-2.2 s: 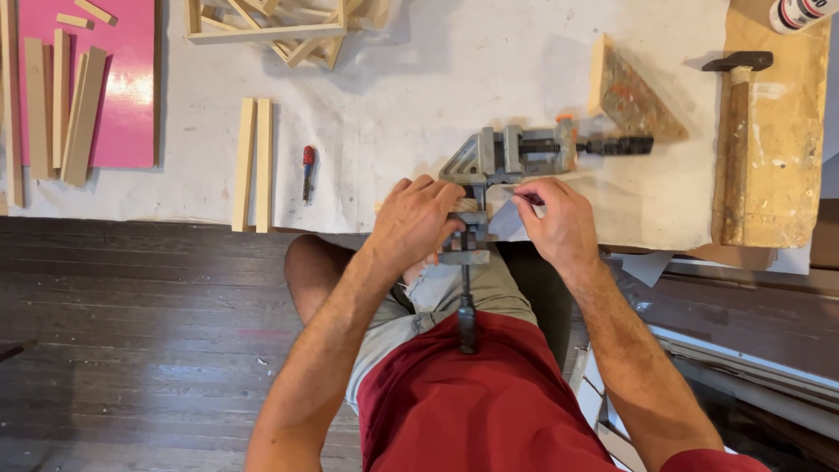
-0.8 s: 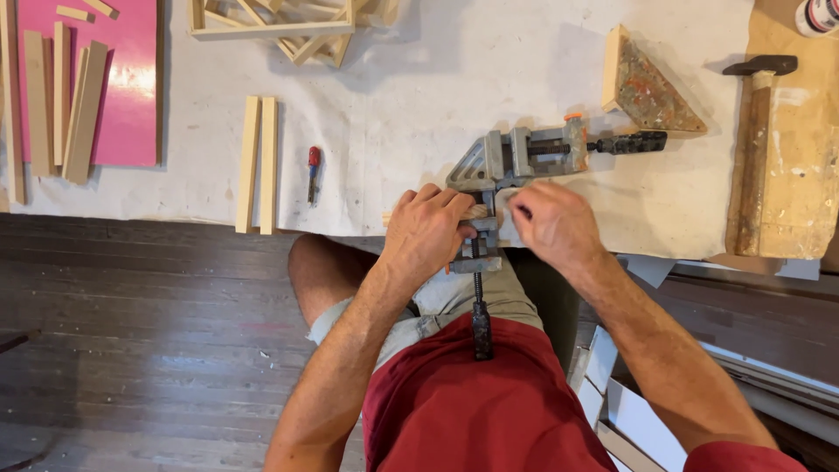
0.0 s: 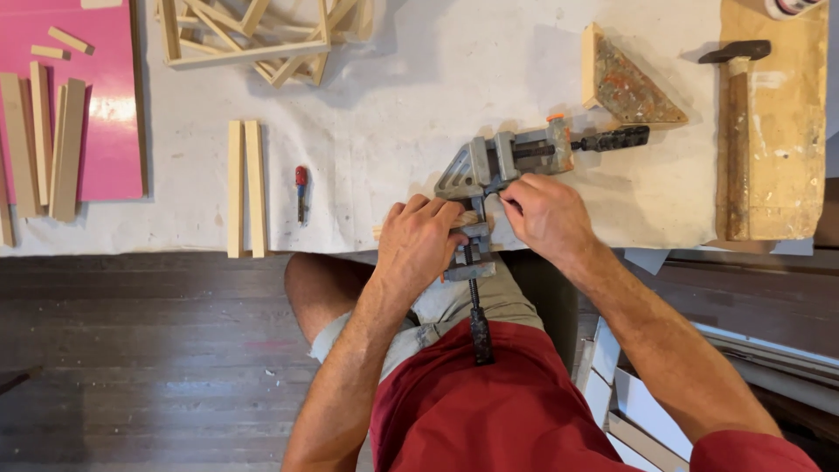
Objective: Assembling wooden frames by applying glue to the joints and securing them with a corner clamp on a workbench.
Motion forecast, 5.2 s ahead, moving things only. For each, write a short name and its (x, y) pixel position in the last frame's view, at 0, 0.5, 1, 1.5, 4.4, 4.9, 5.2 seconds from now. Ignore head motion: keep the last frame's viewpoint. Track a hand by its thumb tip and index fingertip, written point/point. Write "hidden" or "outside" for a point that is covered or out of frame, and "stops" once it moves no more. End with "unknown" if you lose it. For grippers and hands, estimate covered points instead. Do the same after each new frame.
white glue bottle with red nozzle: (792, 7) (792, 7) (792, 7) (792, 7) hidden outside outside
L-shaped wooden frame half: (236, 189) (236, 189) (236, 189) (236, 189) (265, 310) (297, 336) (313, 313)
wooden spacer strips: (463, 219) (463, 219) (462, 217) (425, 227) stops
small piece of sandpaper: (496, 198) (497, 200) (499, 230) (528, 234) (781, 190) stops
left hand: (459, 241)/(458, 216) (458, 241)/(457, 216) (457, 240)/(460, 214) (495, 256)/(487, 229) (323, 295)/(336, 283) (420, 303)/(381, 342) (422, 289)/(401, 324)
right hand: (504, 208)/(508, 206) (506, 208)/(509, 207) (502, 229)/(508, 227) (539, 243)/(529, 236) unknown

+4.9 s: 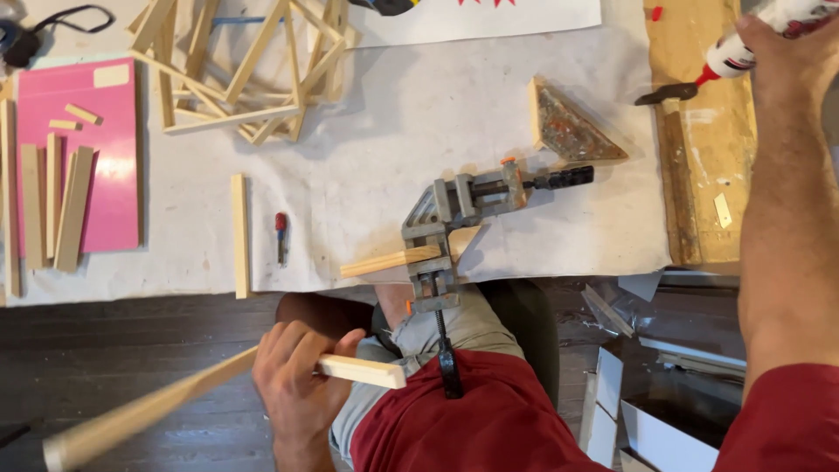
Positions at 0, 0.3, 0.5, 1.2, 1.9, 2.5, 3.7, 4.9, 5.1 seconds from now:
white glue bottle with red nozzle: (767, 33) (739, 79) (714, 119) (536, 408) (547, 409) (560, 391) (619, 347) (571, 363) (570, 369)
L-shaped wooden frame half: (243, 363) (252, 350) (267, 345) (257, 369) (266, 363) (271, 362) (276, 374) (312, 402) (311, 398)
left hand: (362, 330)/(326, 368) (366, 317)/(349, 351) (366, 297)/(355, 338) (354, 312)/(347, 360) (359, 309)/(353, 358) (361, 309)/(353, 357) (311, 352)/(311, 373) (306, 408)/(301, 416) (304, 408)/(299, 416)

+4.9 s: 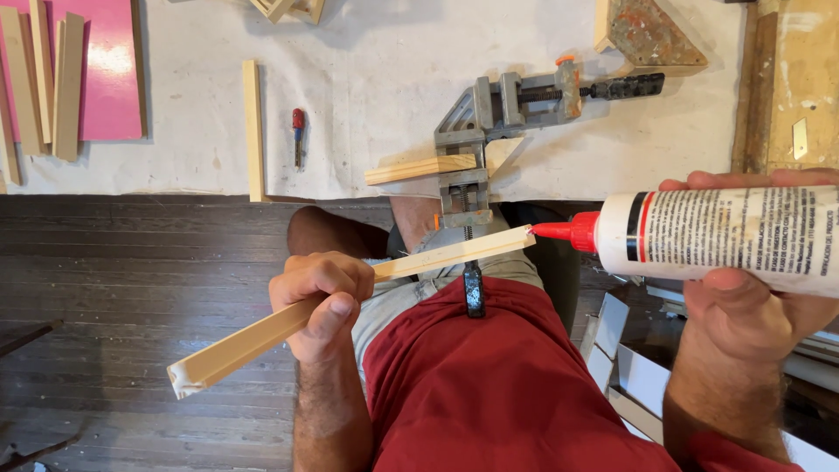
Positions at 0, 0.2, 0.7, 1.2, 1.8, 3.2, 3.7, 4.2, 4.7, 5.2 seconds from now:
white glue bottle with red nozzle: (714, 235) (713, 244) (715, 233) (716, 244) (717, 245) outside outside outside outside outside
L-shaped wooden frame half: (367, 278) (367, 275) (371, 279) (373, 273) (377, 272) (408, 225) (379, 229) (342, 169) (328, 156) (350, 149)
wooden spacer strips: (421, 169) (421, 169) (421, 169) (421, 169) (421, 169) (421, 169) (421, 169) (421, 169) (418, 168) (462, 163)
left hand: (348, 298)/(338, 310) (345, 298)/(335, 309) (352, 302)/(341, 313) (352, 298)/(341, 310) (351, 298)/(340, 311) (476, 319)/(439, 291) (445, 225)/(466, 186) (405, 179)/(425, 148) (394, 161)/(410, 128) (443, 163)/(449, 143)
right hand: (719, 264)/(784, 186) (719, 276)/(780, 197) (726, 262)/(792, 185) (733, 280)/(784, 196) (722, 280)/(785, 195) outside unknown

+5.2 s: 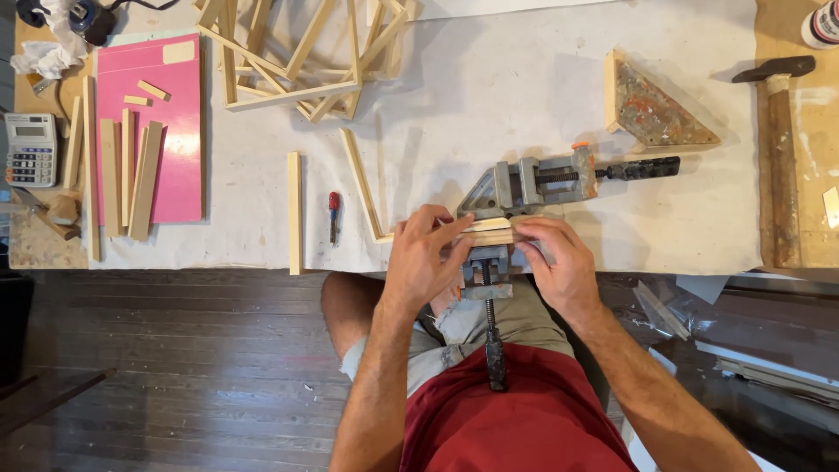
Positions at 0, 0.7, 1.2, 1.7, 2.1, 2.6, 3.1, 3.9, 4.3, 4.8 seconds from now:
L-shaped wooden frame half: (295, 212) (295, 212) (295, 196) (197, 308) (452, 123) (496, 97) (500, 111) stops
paint-stained triangular wooden block: (649, 110) (649, 110) (649, 110) (649, 110) (649, 110) (649, 110) (649, 110) (578, 117) (488, 182) (485, 181)
left hand: (467, 240)/(472, 221) (475, 245)/(466, 231) (311, 234)/(288, 222) (153, 279)/(151, 275) (397, 125)/(388, 119) (452, 104)/(446, 97) (451, 110)/(452, 109) (399, 178)/(401, 179) (471, 211)/(480, 157) (472, 197)/(481, 143)
right hand: (517, 241)/(515, 227) (523, 241)/(518, 234) (566, 219)/(560, 207) (592, 211)/(577, 207) (570, 228)/(564, 214) (589, 220)/(580, 217) (597, 215)/(583, 219) (593, 150)/(569, 106) (525, 230)/(484, 139) (504, 135)/(516, 108)

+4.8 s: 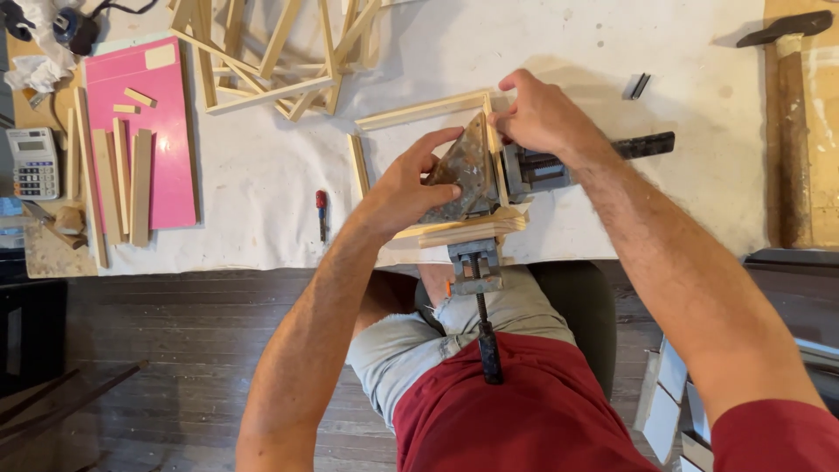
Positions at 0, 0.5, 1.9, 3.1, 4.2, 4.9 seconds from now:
L-shaped wooden frame half: (363, 190) (363, 190) (354, 210) (385, 275) stops
paint-stained triangular wooden block: (469, 173) (473, 175) (451, 205) (491, 167) stops
wooden spacer strips: (469, 232) (469, 232) (469, 232) (502, 234) (509, 230) (515, 231)
left hand: (454, 191)/(463, 134) (465, 190)/(472, 132) (386, 237)/(385, 239) (518, 205)/(468, 165) (520, 201)/(469, 172) (519, 206)/(470, 172)
right hand: (490, 122)/(503, 92) (494, 128)/(492, 90) (469, 225)/(442, 167) (543, 345)/(561, 307) (546, 264)/(558, 238) (568, 314)/(539, 337)

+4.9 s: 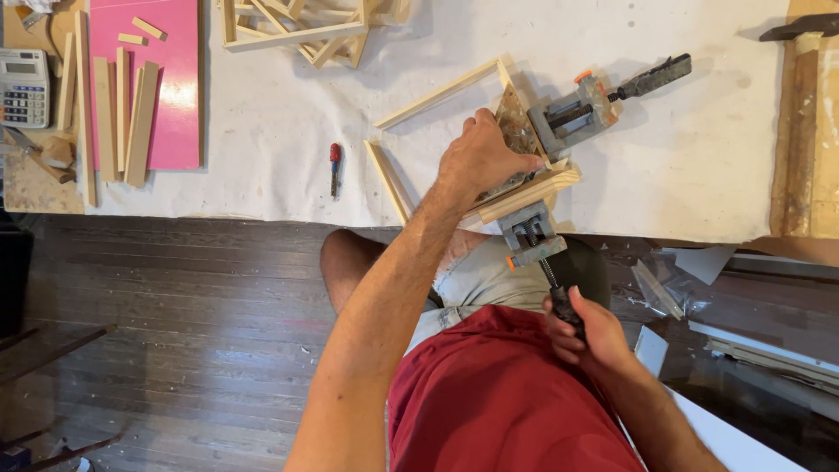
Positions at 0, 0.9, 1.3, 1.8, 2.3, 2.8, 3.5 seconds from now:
L-shaped wooden frame half: (404, 218) (405, 209) (407, 213) (407, 210) (405, 200) (401, 183) (411, 159)
L-shaped wooden frame half: (496, 64) (501, 61) (509, 61) (517, 56) (534, 44) (544, 53) (546, 56)
paint-stained triangular wooden block: (515, 130) (518, 125) (521, 127) (526, 127) (532, 128) (530, 144) (523, 152)
gray metal corner clamp: (537, 149) (540, 150) (543, 152) (547, 149) (556, 149) (558, 159) (556, 162)
left hand: (540, 165)/(492, 131) (545, 168)/(496, 129) (544, 170)/(496, 129) (547, 167)/(501, 126) (552, 180)/(509, 124) (540, 179)/(525, 133) (569, 63)/(571, 78)
right hand: (570, 283)/(539, 305) (564, 277)/(541, 297) (528, 289)/(529, 304) (523, 296)/(522, 298) (496, 288)/(511, 301) (664, 179)/(705, 119) (673, 164)/(670, 129)

